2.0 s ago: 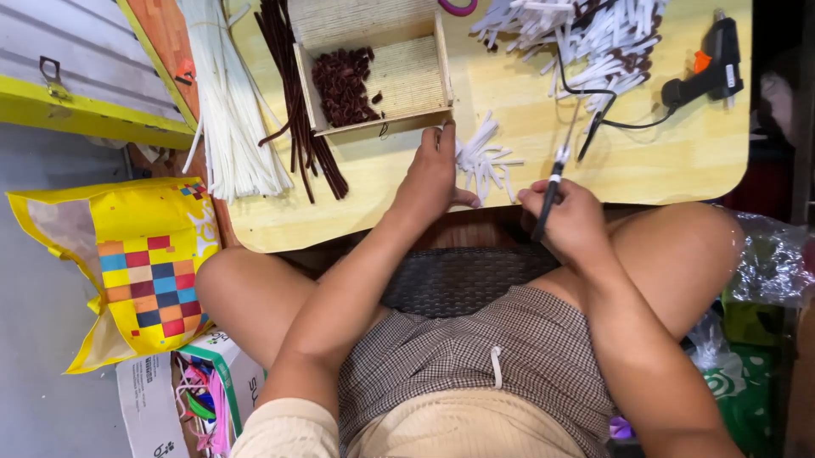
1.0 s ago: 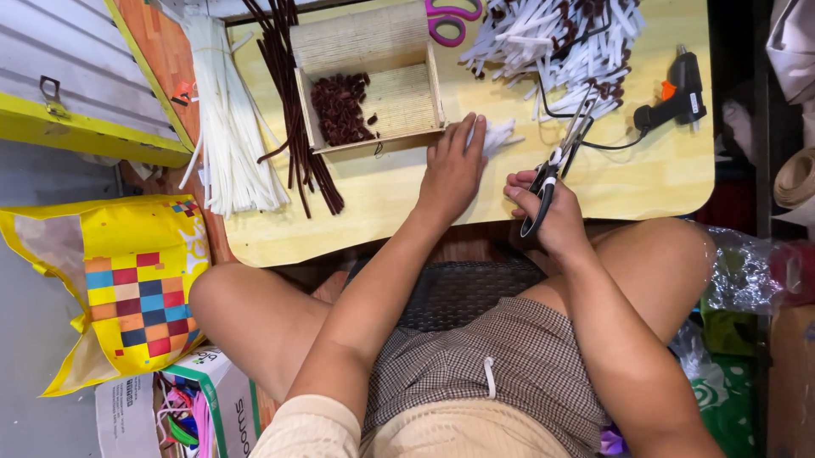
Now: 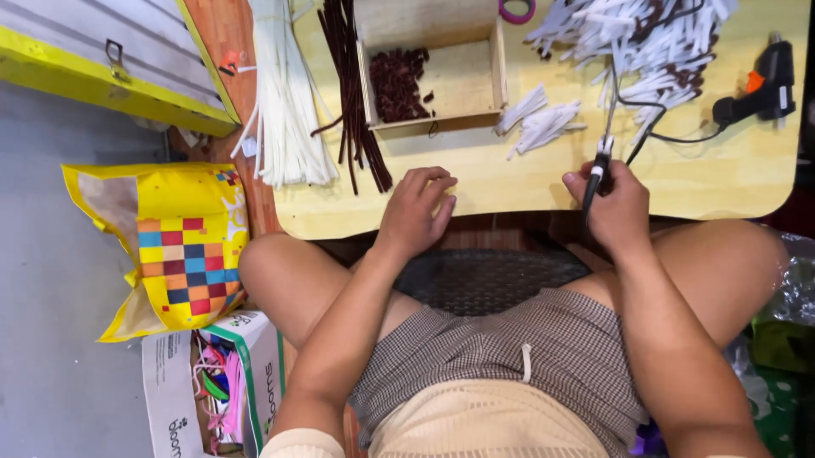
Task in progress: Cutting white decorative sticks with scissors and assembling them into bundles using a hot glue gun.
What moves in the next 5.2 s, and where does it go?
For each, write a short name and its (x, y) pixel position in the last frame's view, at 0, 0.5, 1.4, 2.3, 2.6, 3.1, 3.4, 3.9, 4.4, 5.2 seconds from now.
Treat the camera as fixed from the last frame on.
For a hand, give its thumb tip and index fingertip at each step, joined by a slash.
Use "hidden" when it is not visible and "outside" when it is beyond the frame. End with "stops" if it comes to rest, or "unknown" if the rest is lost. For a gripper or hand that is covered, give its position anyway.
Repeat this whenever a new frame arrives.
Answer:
black and white scissors: (601, 158) (555, 186) (496, 187) (468, 176) (446, 170) (449, 172) (453, 177) (419, 168) stops
bundle of long white pipe cleaners: (285, 95) (285, 95) (291, 82) (312, 82) (311, 81) (306, 89) stops
small pile of short white pipe cleaner pieces: (540, 122) (540, 122) (540, 122) (540, 122) (540, 122) (518, 129) (513, 132) (503, 134) (512, 138) (533, 144)
left hand: (452, 198)/(456, 182) (390, 171)/(393, 166) (323, 113)/(245, 81) (333, 121)/(278, 86) (335, 120)/(283, 94) (400, 163)/(388, 143) (476, 206)/(482, 172) (427, 195)/(426, 173) (439, 191)/(435, 173) (474, 220)/(476, 215)
right hand: (564, 177)/(584, 172) (537, 211)/(557, 198) (516, 215)/(539, 178) (494, 200)/(504, 178) (476, 189)/(481, 175) (527, 119)/(521, 103) (524, 129)/(516, 118) (523, 128)/(515, 122) (518, 136)/(516, 130) (486, 225)/(488, 216)

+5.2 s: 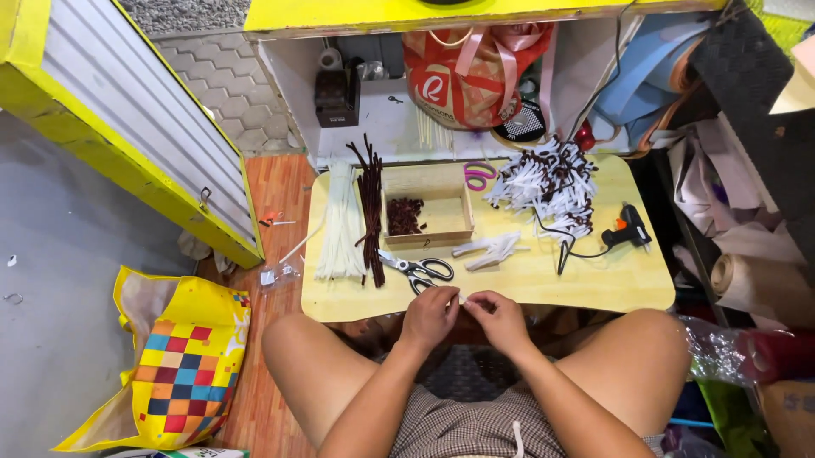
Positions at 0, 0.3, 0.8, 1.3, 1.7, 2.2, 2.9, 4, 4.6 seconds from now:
small bunch of short white pipe cleaner pieces: (460, 300) (455, 302) (457, 308) (450, 290) (424, 287) (430, 291) (441, 290) (419, 284) (432, 296)
left hand: (457, 298)/(458, 293) (452, 299)/(451, 295) (453, 307)/(459, 298) (452, 289)/(457, 289) (434, 287)/(436, 288) (442, 291)/(444, 291) (446, 291)/(447, 281) (426, 281)/(430, 287) (443, 297)/(443, 294)
right hand: (466, 304)/(467, 299) (462, 308)/(463, 306) (459, 315)/(457, 311) (458, 299)/(458, 293) (484, 270)/(488, 270) (488, 250)/(490, 245) (464, 292)/(463, 288) (460, 292)/(459, 291) (458, 295)/(460, 294)

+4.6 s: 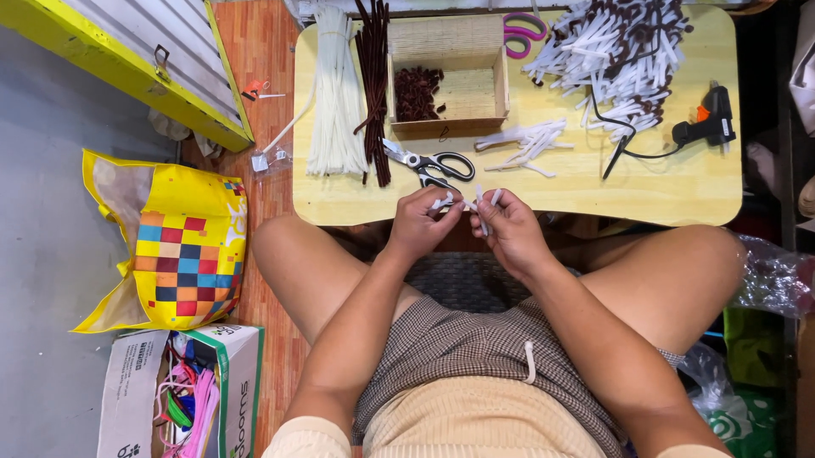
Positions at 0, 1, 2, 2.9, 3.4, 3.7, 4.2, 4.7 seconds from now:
small bunch of short white pipe cleaner pieces: (448, 202) (434, 190) (443, 200) (445, 211) (443, 208) (450, 209) (436, 195) (447, 211)
left hand: (462, 205)/(462, 201) (443, 183)/(452, 195) (457, 201)/(461, 192) (461, 213)/(469, 203) (459, 208)/(462, 199) (472, 209)/(476, 201) (446, 193)/(458, 198) (457, 220)/(462, 208)
right hand: (480, 201)/(482, 201) (480, 202)/(482, 198) (471, 208)/(471, 208) (470, 213)/(470, 214) (455, 222)/(453, 221) (462, 215)/(462, 216) (476, 214)/(469, 216) (470, 217)/(467, 225)

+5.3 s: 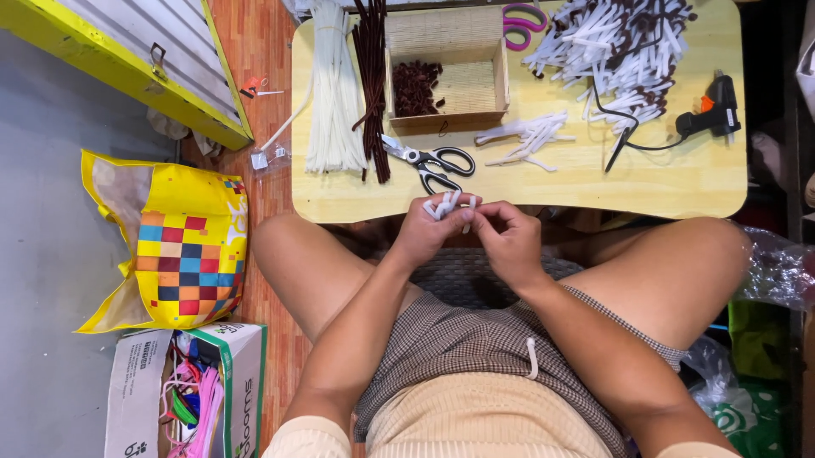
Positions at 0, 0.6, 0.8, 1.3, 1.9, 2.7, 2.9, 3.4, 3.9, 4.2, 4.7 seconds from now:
small bunch of short white pipe cleaner pieces: (446, 206) (458, 217) (461, 219) (468, 227) (477, 235) (477, 234) (477, 234) (482, 250) (478, 239) (474, 230) (461, 216)
left hand: (473, 210)/(476, 198) (479, 223)/(475, 236) (482, 221)/(472, 238) (489, 229)/(475, 246) (497, 243)/(478, 260) (494, 240)/(481, 256) (493, 240)/(482, 258) (491, 259)/(495, 280) (491, 246)/(484, 267) (487, 234)/(482, 253) (479, 221)/(479, 232)
right hand: (467, 212)/(470, 212) (474, 211)/(469, 200) (483, 208)/(478, 207) (485, 217)/(480, 216) (477, 220)/(471, 221) (488, 221)/(479, 225) (489, 233)/(482, 223) (479, 232)/(473, 239) (494, 234)/(490, 230) stops

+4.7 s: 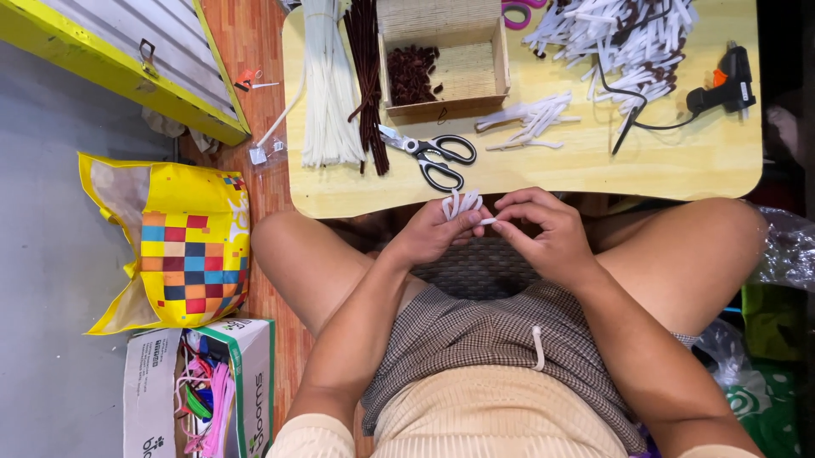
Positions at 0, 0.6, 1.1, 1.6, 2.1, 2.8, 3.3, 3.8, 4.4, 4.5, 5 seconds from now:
black hot glue gun: (728, 84) (728, 84) (728, 84) (728, 84) (728, 84) (736, 77) (719, 139) (561, 206) (521, 197) (518, 199) (538, 27)
small bunch of short white pipe cleaner pieces: (463, 206) (476, 215) (480, 220) (492, 255) (463, 220) (448, 198) (453, 198) (448, 208) (400, 182) (396, 180) (409, 153)
left hand: (482, 211)/(482, 222) (490, 223)/(489, 236) (496, 223)/(493, 246) (503, 260)/(500, 275) (477, 229)/(479, 250) (459, 202)/(469, 215) (464, 201)/(473, 217) (460, 206)/(474, 210) (409, 178)/(424, 179) (405, 176)/(418, 174) (419, 155)/(432, 150)
right hand: (494, 223)/(496, 219) (503, 206)/(498, 196) (497, 205)/(493, 202) (471, 240)/(465, 243) (573, 169)/(574, 129) (721, 86)/(717, 87) (685, 167)/(685, 140) (524, 215)/(549, 205) (519, 217)/(543, 204) (519, 216)/(541, 203) (516, 55)/(530, 62)

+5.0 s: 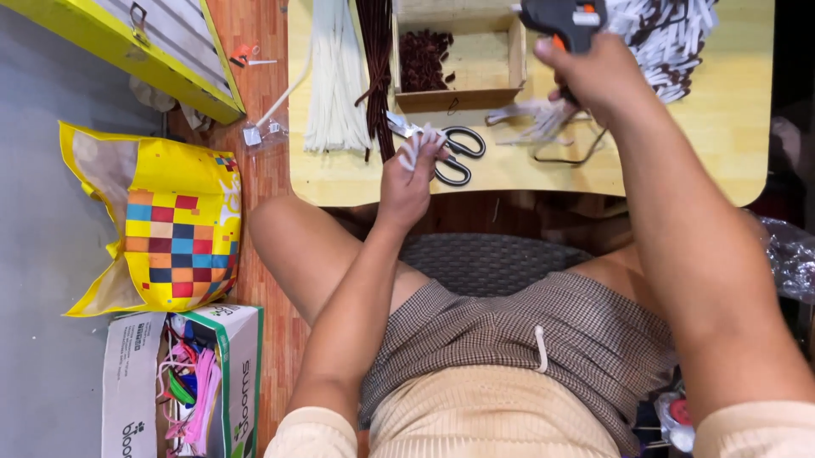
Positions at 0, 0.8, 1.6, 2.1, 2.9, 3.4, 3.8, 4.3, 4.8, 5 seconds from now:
black hot glue gun: (565, 20) outside (624, 16) (622, 195) (568, 205) (568, 206) (568, 195) (574, 209) (575, 204) (590, 198)
small bunch of short white pipe cleaner pieces: (420, 144) (429, 105) (434, 116) (471, 178) (478, 199) (478, 199) (478, 201) (489, 212) stops
left hand: (431, 147)/(444, 142) (435, 106)/(437, 100) (445, 120)/(447, 103) (481, 181)/(498, 182) (489, 197)/(495, 202) (488, 199)/(494, 206) (489, 198)/(498, 209) (502, 212)/(510, 229) stops
right hand: (538, 48)/(550, 57) outside/(556, 5) (599, 48)/(612, 63) (584, 192)/(613, 183) (547, 208)/(571, 207) (551, 206)/(572, 206) (558, 214)/(574, 218) (554, 212)/(577, 212) (561, 209)/(580, 208) (573, 214)/(587, 213)

